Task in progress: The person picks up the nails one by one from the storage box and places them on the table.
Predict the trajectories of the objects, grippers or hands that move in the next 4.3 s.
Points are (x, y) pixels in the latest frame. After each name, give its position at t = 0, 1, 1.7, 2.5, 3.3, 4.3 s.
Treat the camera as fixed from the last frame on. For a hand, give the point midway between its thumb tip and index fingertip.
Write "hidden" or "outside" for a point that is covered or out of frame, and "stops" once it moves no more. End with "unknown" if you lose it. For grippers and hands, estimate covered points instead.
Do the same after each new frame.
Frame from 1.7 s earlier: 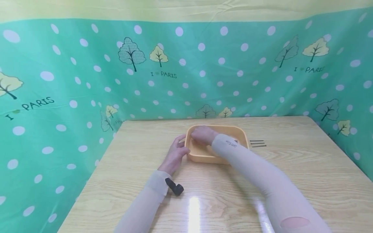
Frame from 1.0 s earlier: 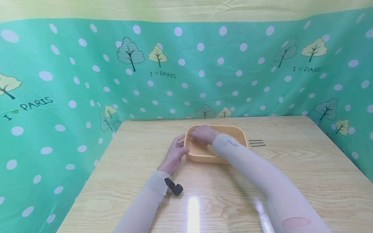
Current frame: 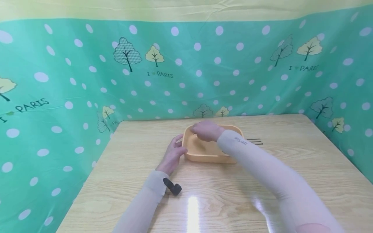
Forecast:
thin dark metal nail: hidden hidden hidden (236, 131) (249, 136) (252, 147)
right hand: (195, 135) (209, 133) (222, 135) (237, 133) (251, 138) (252, 148)

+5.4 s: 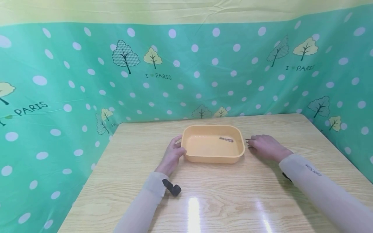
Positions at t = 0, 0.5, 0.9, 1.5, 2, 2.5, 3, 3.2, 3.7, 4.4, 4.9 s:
left hand: (182, 144) (182, 144) (182, 144) (182, 144) (182, 144) (182, 145) (181, 142) (181, 140) (196, 131) (215, 131) (220, 133)
right hand: (250, 149) (249, 143) (245, 141) (242, 138) (240, 139) stops

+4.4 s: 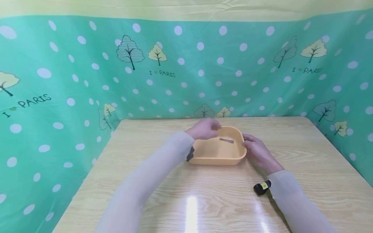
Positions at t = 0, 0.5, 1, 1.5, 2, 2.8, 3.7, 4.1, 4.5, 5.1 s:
thin dark metal nail: hidden hidden hidden hidden hidden hidden (221, 135) (213, 135) (203, 135) (192, 139)
left hand: (218, 132) (222, 134) (224, 140) (229, 143) (229, 143) (230, 142) (216, 135) (208, 135) (200, 136) (186, 139)

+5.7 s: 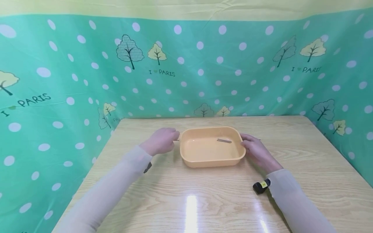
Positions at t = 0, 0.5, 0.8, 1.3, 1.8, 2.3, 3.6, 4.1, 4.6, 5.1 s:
thin dark metal nail: (176, 140) (172, 143) (169, 144) (167, 145) stops
left hand: (170, 142) (166, 145) (166, 146) (165, 146) (165, 146) (164, 147) (167, 138) (175, 132) (186, 130) (198, 129)

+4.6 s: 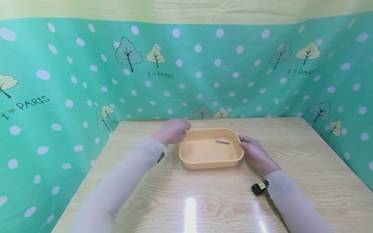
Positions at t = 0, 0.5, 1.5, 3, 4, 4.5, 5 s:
left hand: (184, 132) (196, 131) (212, 135) (221, 145) (222, 145) (219, 141) (213, 139)

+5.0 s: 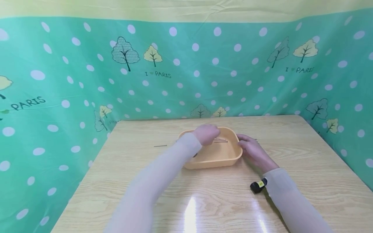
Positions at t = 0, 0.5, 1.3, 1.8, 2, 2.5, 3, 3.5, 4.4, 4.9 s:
thin dark metal nail: (217, 138) (214, 138) (201, 140) (191, 140) (187, 141) (176, 141) (167, 143) (165, 145) (162, 148) (162, 148)
left hand: (211, 138) (208, 139) (195, 140) (184, 141) (180, 142) (168, 143) (160, 145) (157, 147) (158, 150) (158, 150)

